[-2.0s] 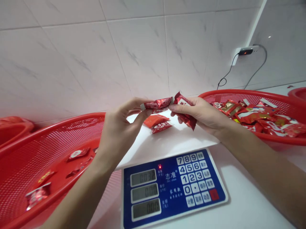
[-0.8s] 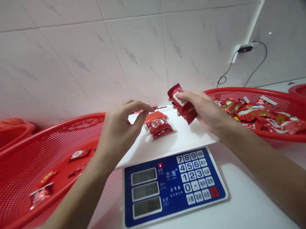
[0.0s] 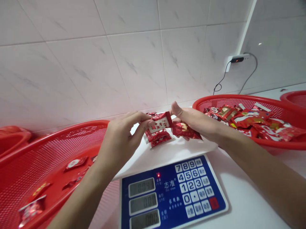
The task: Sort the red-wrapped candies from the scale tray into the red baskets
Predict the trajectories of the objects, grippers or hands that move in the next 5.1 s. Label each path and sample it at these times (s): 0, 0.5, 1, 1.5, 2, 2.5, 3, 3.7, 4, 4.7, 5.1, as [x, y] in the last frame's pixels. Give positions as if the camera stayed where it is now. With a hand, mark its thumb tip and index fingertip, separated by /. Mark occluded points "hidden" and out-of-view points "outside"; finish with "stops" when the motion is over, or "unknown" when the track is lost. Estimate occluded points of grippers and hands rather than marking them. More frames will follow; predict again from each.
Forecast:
dark red candy with white label: [159, 122] [159, 128] [161, 128] [158, 125] [162, 121] [160, 120] [157, 120] [150, 114] [143, 121] [143, 129] hidden
red and gold candy: [185, 130] [185, 136] [187, 136] [187, 134] [184, 134] [187, 134] [184, 132] [182, 124] [180, 122] [173, 112] [165, 114]
left hand: [150, 120]/[152, 125] [162, 129]/[164, 125] [159, 126]/[161, 125] [159, 125]/[158, 126] [164, 120]/[165, 133] [160, 128]/[159, 123] [155, 122]/[154, 117] [151, 118]/[144, 116] [147, 124]/[139, 127] [141, 134]/[139, 135] [160, 118]/[156, 114]
right hand: [160, 109]/[164, 131] [156, 128]/[158, 131] [160, 122]/[157, 129] [157, 128]/[161, 130] [157, 129]/[159, 125] [160, 130]/[156, 116] [158, 120]/[156, 118] [163, 112]/[164, 115] [170, 117]/[163, 110] [163, 117]/[169, 109] [158, 111]/[168, 106]

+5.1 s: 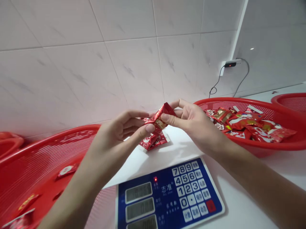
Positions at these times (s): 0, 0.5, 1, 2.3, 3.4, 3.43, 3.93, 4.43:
red and gold candy: [161, 118] [161, 127] [162, 129] [162, 126] [145, 124] [145, 124] hidden hidden
left hand: [156, 123]/[153, 119] [155, 128]/[153, 128] [154, 130]/[153, 129] [159, 127]/[160, 128] [144, 127]/[143, 124] [145, 128]/[143, 124] [140, 123]/[142, 125] [151, 125]/[145, 115]
right hand: [154, 116]/[164, 111] [154, 131]/[162, 122] [156, 122]/[163, 121] [158, 123]/[175, 134] [213, 128]/[210, 119] [214, 129]/[210, 121] [218, 131]/[208, 132] unknown

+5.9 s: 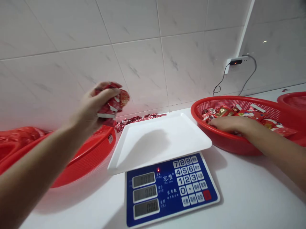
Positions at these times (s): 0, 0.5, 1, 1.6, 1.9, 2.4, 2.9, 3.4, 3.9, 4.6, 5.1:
red and black candy: hidden hidden hidden [160, 120] [158, 122] [160, 121] [161, 113] [161, 119] [160, 133] stops
small orange-red candy: hidden hidden hidden hidden hidden hidden hidden hidden [165, 120] [160, 122] [153, 118]
left hand: [121, 91]/[118, 90] [116, 122]/[110, 124] [156, 107]/[153, 102] [162, 127]/[159, 127] [158, 124]/[162, 123] [153, 122]/[156, 125] [154, 116]/[153, 116] [157, 120]/[153, 117] [162, 122]/[159, 122] [169, 125]/[160, 125] [149, 122]/[148, 123]

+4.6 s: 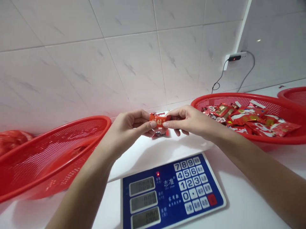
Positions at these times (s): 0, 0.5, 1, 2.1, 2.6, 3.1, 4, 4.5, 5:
small orange-red candy: [159, 121] [150, 117] [144, 137] [141, 141] stops
dark red and black candy: [178, 122] [177, 118] [167, 119] [158, 121] [157, 115] [156, 124] [153, 140] stops
left hand: [169, 124]/[159, 124] [147, 121]/[145, 122] [137, 127]/[145, 135] [155, 122]/[155, 122] [149, 115]/[152, 115] [152, 114]/[150, 111] [150, 121]/[145, 119] [150, 113]/[146, 115] [149, 111]/[145, 115]
right hand: [161, 125]/[159, 130] [167, 108]/[163, 119] [162, 125]/[160, 112] [163, 121]/[161, 116] [160, 111]/[161, 114] [159, 123]/[159, 117] [211, 121]/[206, 108] unknown

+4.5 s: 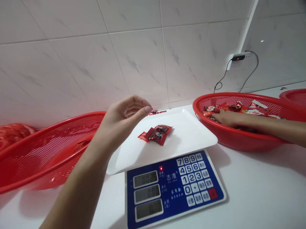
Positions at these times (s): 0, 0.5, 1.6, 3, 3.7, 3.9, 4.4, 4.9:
bunch of red snack packets: hidden [242, 85] [185, 119] [187, 117] stops
red and gold biscuit packet: hidden [229, 84] [183, 126] [183, 122] stops
left hand: [156, 108]/[152, 110] [155, 106]/[151, 110] [163, 112]/[161, 115] [160, 109]/[156, 109] [164, 113]/[155, 111] [164, 114]/[156, 111] [163, 114]/[156, 111] [162, 112]/[155, 110]

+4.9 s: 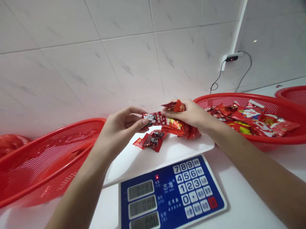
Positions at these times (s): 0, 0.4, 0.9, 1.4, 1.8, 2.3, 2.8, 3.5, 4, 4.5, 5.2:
bunch of red snack packets: [183, 121] [186, 112] [180, 112] [184, 120] [184, 118] [184, 116] [182, 120] [188, 111] [187, 107] [187, 108] [184, 127]
red candy with white cartoon print: [154, 119] [152, 121] [151, 128] hidden hidden hidden hidden hidden hidden hidden hidden
red and gold biscuit packet: [175, 127] [176, 114] [165, 116] [154, 123] [154, 123] [152, 118] [154, 117] [154, 129] stops
left hand: [155, 119]/[148, 116] [151, 121]/[145, 119] [162, 110]/[152, 113] [154, 124]/[148, 117] [153, 122]/[145, 117] [145, 117]/[142, 112] [153, 118]/[140, 110] [153, 126]/[144, 119] [145, 112]/[136, 107] [149, 113]/[140, 110] [156, 115]/[158, 118]
right hand: [158, 117]/[161, 111] [166, 101]/[170, 98] [155, 97]/[159, 95] [158, 117]/[171, 119] [158, 117]/[171, 116] [158, 112]/[166, 115] [162, 111]/[160, 111] [171, 102]/[165, 98] [171, 99]/[165, 98] [169, 101]/[164, 99] [155, 131]/[162, 127]

